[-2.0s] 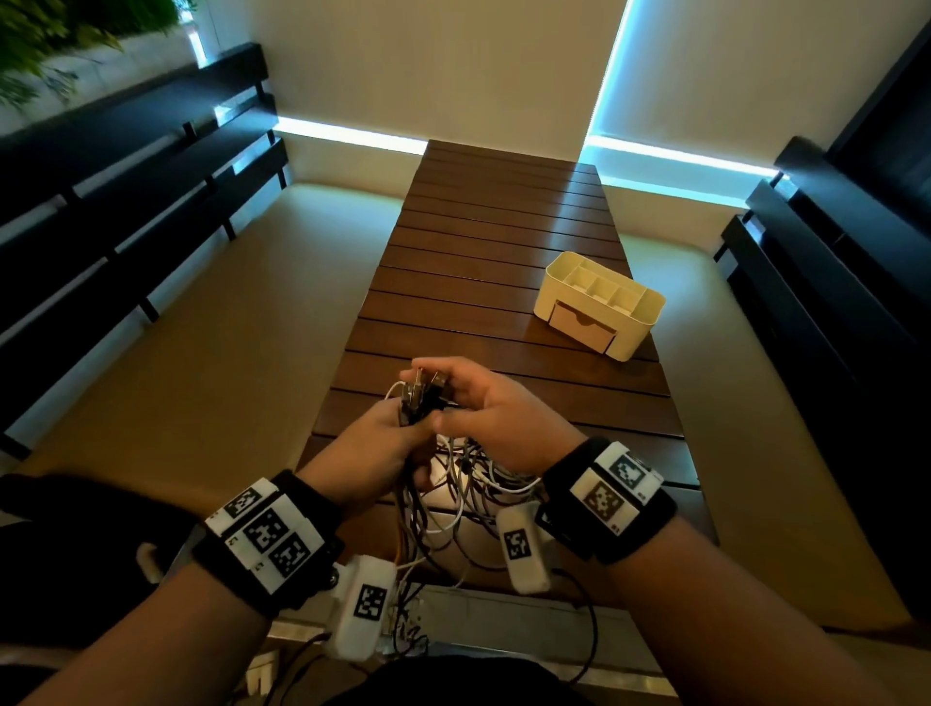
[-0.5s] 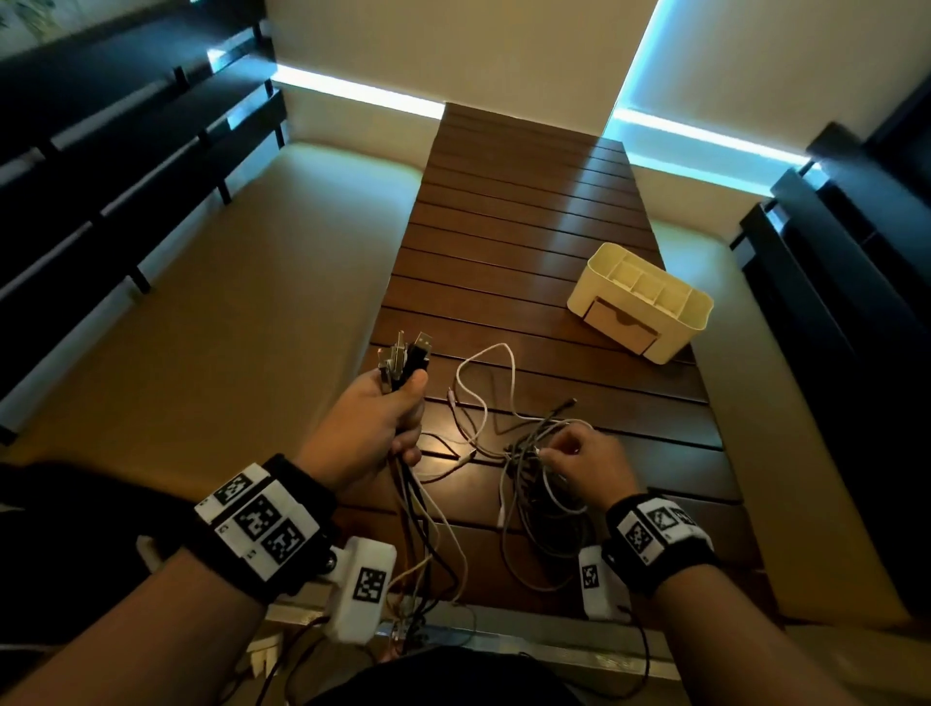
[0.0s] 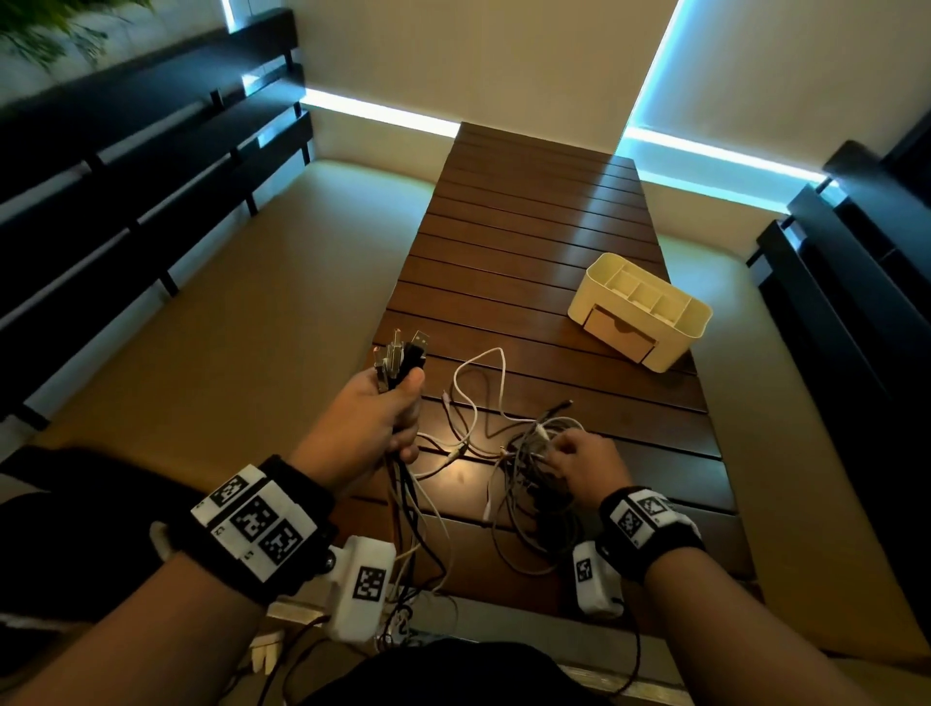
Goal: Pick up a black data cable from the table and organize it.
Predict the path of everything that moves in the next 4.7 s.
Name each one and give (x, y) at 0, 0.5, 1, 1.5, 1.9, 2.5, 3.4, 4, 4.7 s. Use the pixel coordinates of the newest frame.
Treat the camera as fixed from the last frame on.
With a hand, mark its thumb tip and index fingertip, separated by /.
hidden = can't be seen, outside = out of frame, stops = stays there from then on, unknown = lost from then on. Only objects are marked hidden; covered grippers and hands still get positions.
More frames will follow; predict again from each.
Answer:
bundle of cables: (399, 370) (404, 372) (395, 370) (404, 370) (402, 370) (423, 367) (445, 374) (396, 343) (474, 390)
black data cable: (527, 488) (524, 488) (518, 481) (520, 479) (512, 467) (508, 439) (499, 474) (479, 432) (528, 462)
left hand: (422, 369)/(411, 391) (429, 370)/(420, 392) (419, 368)/(410, 390) (428, 368)/(419, 392) (425, 369)/(417, 394) (446, 364)/(442, 389) (476, 366)/(476, 393) (428, 328)/(434, 373) (503, 408)/(495, 422)
right hand: (548, 449)/(547, 454) (543, 452)/(536, 452) (533, 472)/(531, 460) (548, 467)/(539, 444) (513, 474)/(523, 465) (507, 414)/(497, 409) (464, 430)/(478, 411) (487, 438)/(490, 448) (517, 396)/(510, 391)

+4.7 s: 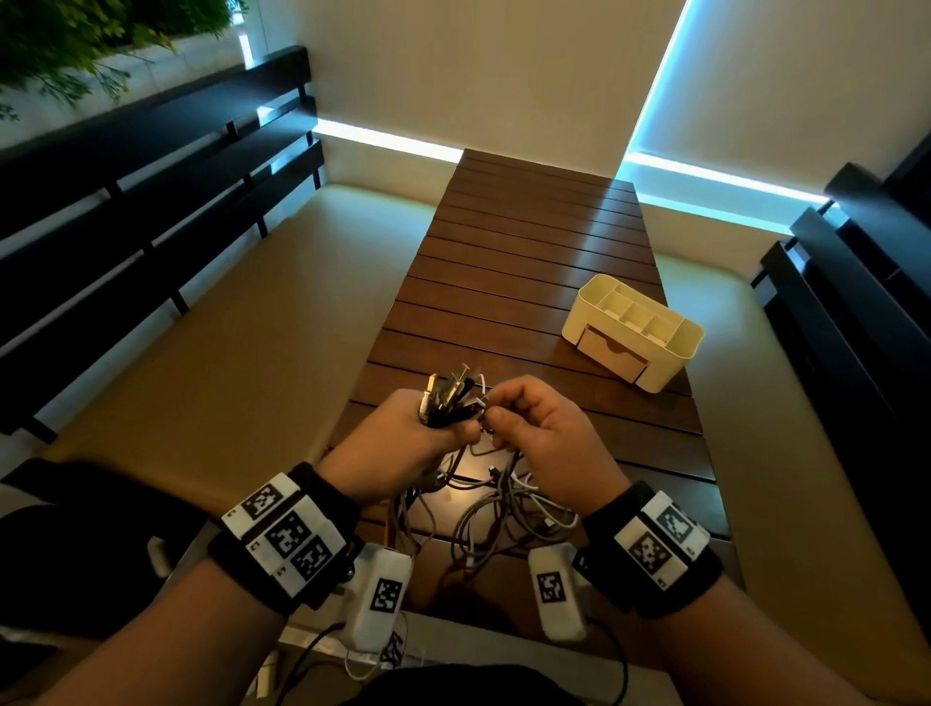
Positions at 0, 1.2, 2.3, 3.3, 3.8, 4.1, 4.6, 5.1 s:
bundle of cables: (448, 408) (440, 374) (433, 367) (424, 355) (429, 363) (447, 384) (388, 380) (446, 393)
black data cable: (502, 480) (502, 469) (494, 451) (498, 441) (487, 439) (488, 450) (482, 397) (492, 462)
left hand: (476, 426)/(469, 439) (468, 390)/(461, 407) (460, 377)/(454, 398) (458, 366)/(453, 385) (444, 375)/(443, 392) (476, 399)/(469, 416) (404, 400)/(398, 417) (466, 406)/(467, 427)
right hand: (491, 414)/(483, 409) (497, 391)/(494, 401) (492, 393)/(487, 409) (504, 375)/(491, 409) (491, 412)/(493, 431) (489, 399)/(487, 417) (506, 400)/(497, 405) (481, 417)/(478, 420)

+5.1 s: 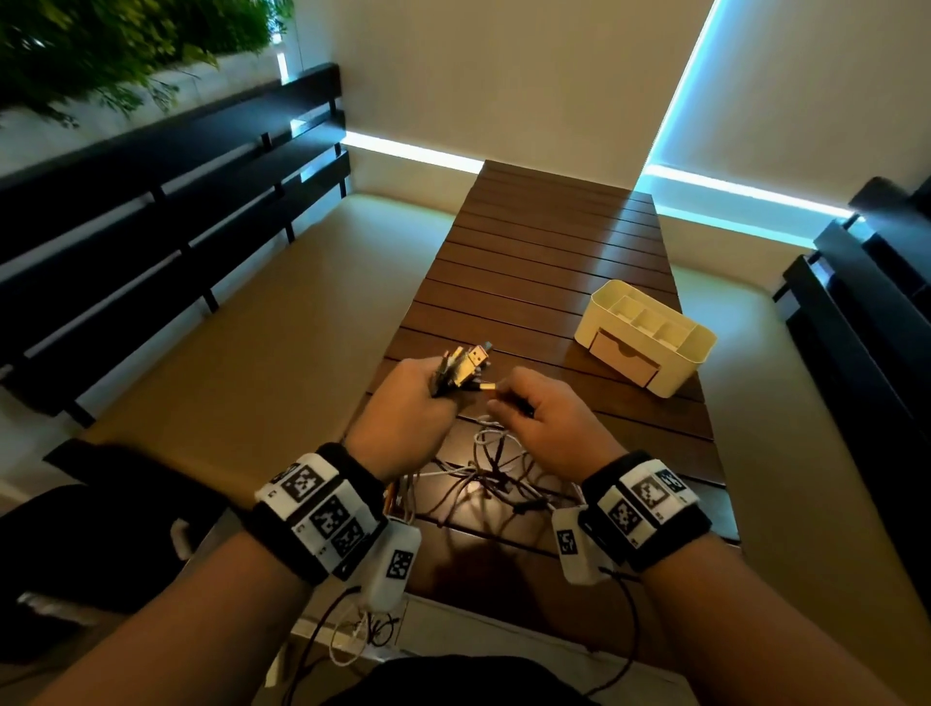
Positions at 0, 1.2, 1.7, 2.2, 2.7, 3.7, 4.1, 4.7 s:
bundle of cables: (457, 376) (413, 346) (339, 312) (346, 303) (388, 341) (413, 333) (373, 335) (441, 355)
black data cable: (498, 444) (469, 395) (454, 378) (468, 364) (452, 370) (480, 360) (468, 377) (480, 374)
white data cable: (487, 454) (487, 454) (518, 426) (555, 409) (492, 452) stops
left hand: (475, 389)/(475, 408) (440, 348)/(446, 375) (372, 309)/(386, 333) (375, 302)/(388, 326) (413, 351)/(417, 377) (439, 348)/(434, 368) (403, 340)/(412, 362) (454, 372)/(465, 375)
right hand: (490, 403)/(486, 405) (476, 414)/(469, 409) (544, 449)/(541, 458) (583, 416)/(594, 417) (461, 389)/(452, 393) (493, 373)/(488, 381) (501, 401)/(502, 422) (490, 377)/(479, 373)

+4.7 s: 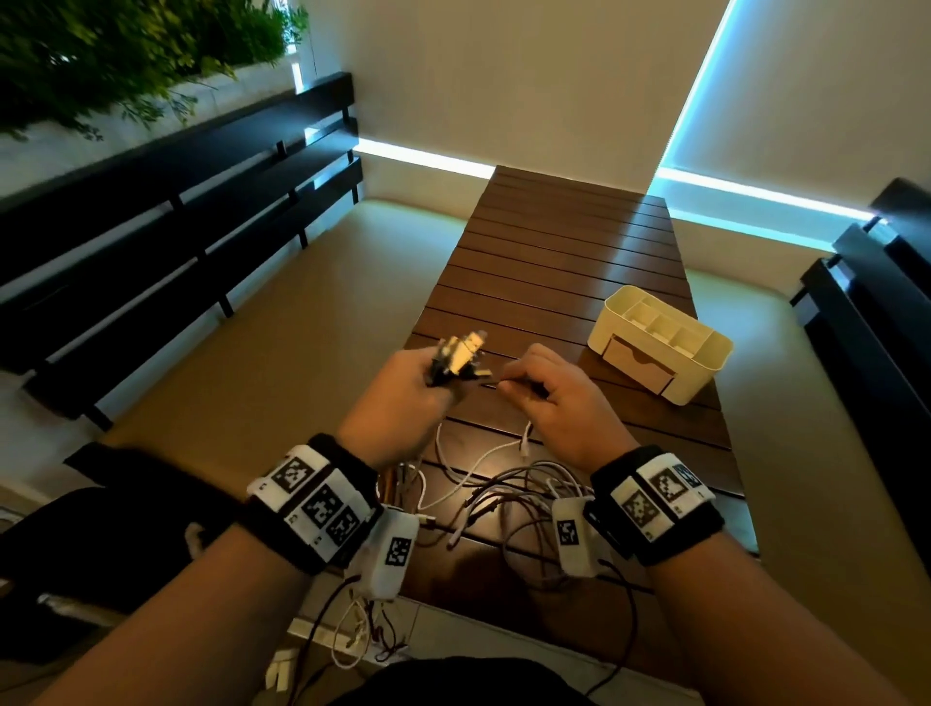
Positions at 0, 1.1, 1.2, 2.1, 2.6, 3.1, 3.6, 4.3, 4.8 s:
bundle of cables: (455, 364) (451, 376) (467, 375) (429, 332) (419, 346) (393, 346) (384, 349) (360, 348) (318, 280)
black data cable: (495, 383) (501, 401) (511, 410) (435, 446) (426, 455) (396, 502) (400, 504) (377, 485) (395, 484)
left hand: (468, 381)/(480, 384) (474, 396)/(472, 411) (488, 392)/(489, 405) (463, 333)/(463, 354) (440, 352)/(454, 369) (416, 355)/(402, 379) (408, 355)/(396, 380) (376, 347)/(367, 375) (344, 284)/(337, 313)
right hand: (504, 386)/(493, 381) (504, 423)/(501, 428) (514, 432)/(511, 446) (388, 464)/(395, 456) (394, 481)/(403, 496) (476, 466)/(474, 468) (490, 476)/(489, 477) (382, 562)/(350, 492) (399, 589)/(420, 593)

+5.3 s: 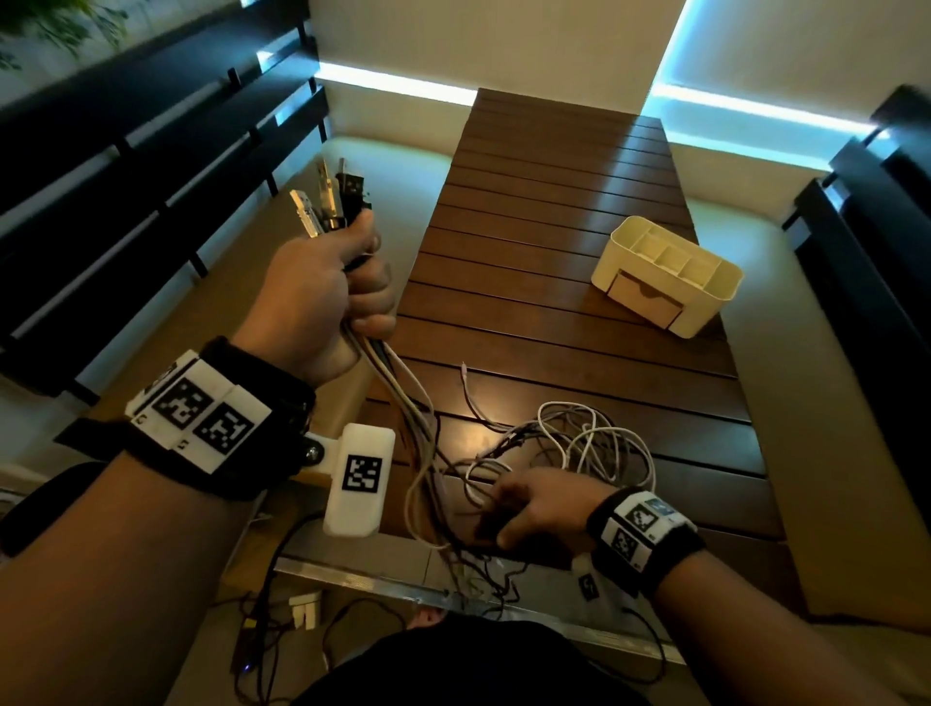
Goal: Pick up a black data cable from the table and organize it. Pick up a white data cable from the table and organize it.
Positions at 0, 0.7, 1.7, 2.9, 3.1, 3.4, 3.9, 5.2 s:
bundle of cables: (336, 213) (368, 237) (378, 244) (398, 300) (407, 300) (403, 303) (421, 309) (445, 292)
black data cable: (444, 473) (481, 482) (484, 496) (464, 464) (468, 462) hidden hidden hidden
white data cable: (582, 440) (582, 440) (582, 440) (582, 440) (572, 416) (560, 411) (581, 411) (586, 388)
left hand: (368, 215)/(367, 250) (399, 240)/(397, 276) (409, 244)/(402, 278) (443, 312)/(406, 327) (450, 314)/(414, 329) (445, 315)/(410, 331) (462, 322)/(428, 338) (485, 306)/(453, 322)
right hand: (498, 541)/(485, 511) (545, 460)/(540, 451) (511, 414)/(507, 417) (511, 521)/(526, 523) (500, 462)/(500, 452) (516, 439)/(517, 446) (539, 458)/(533, 450) (554, 363)/(552, 354)

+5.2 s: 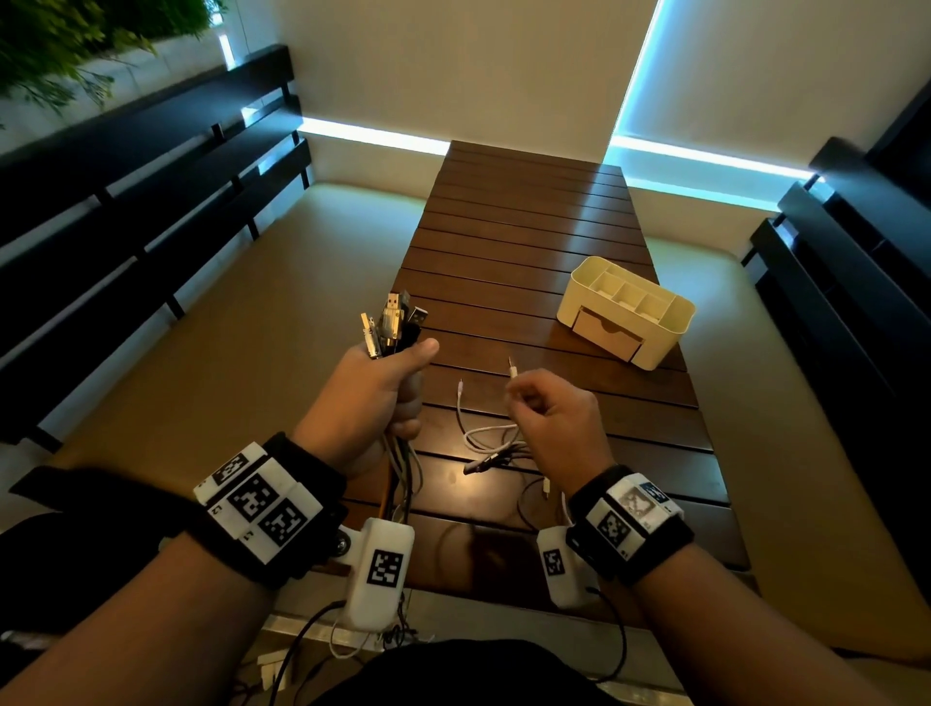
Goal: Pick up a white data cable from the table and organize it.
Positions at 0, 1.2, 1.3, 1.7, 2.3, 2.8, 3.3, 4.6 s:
bundle of cables: (393, 333) (443, 335) (444, 337) (424, 326) (382, 314) (326, 281) (450, 343) (396, 331)
white data cable: (509, 422) (497, 397) (494, 400) (490, 402) (489, 329) (509, 362) (524, 359) (545, 291)
left hand: (433, 345)/(399, 361) (476, 334)/(481, 363) (475, 335)/(479, 369) (457, 321)/(455, 361) (405, 289)/(437, 332) (356, 259)/(372, 308) (487, 350)/(472, 379) (418, 346)/(424, 361)
right hand: (507, 398)/(505, 390) (470, 367)/(464, 356) (473, 369)/(465, 358) (453, 397)/(458, 367) (457, 393)/(460, 420) (502, 396)/(505, 410) (489, 358)/(485, 368) (529, 330)/(518, 344)

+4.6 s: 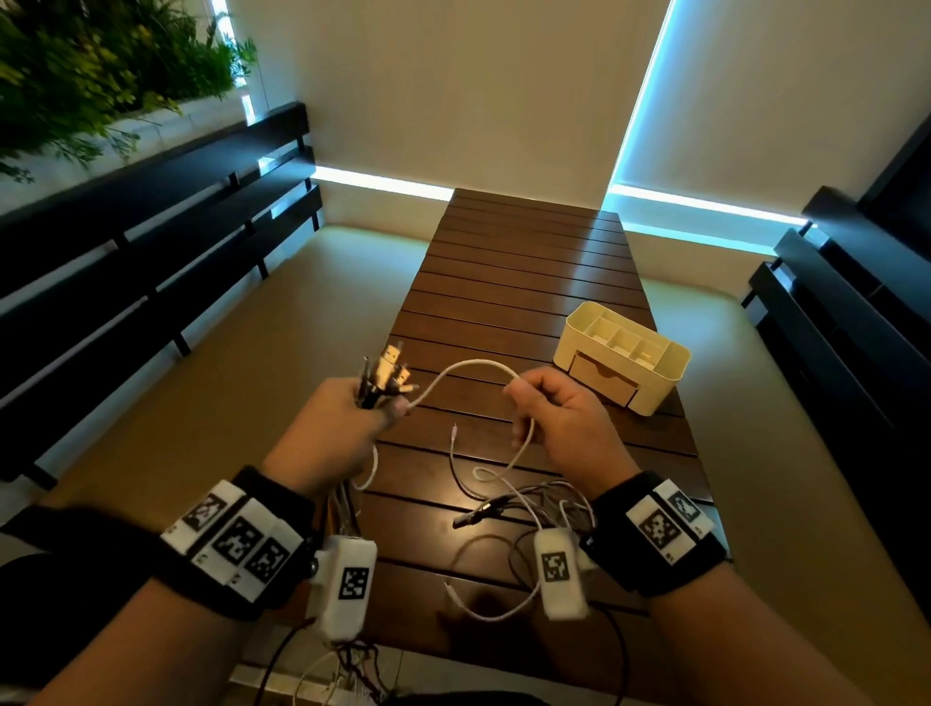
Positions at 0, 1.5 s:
bundle of cables: (383, 383) (448, 421)
white data cable: (502, 368) (508, 478)
left hand: (404, 398)/(409, 413) (457, 432)/(463, 444)
right hand: (514, 382)/(504, 397) (467, 433)/(470, 449)

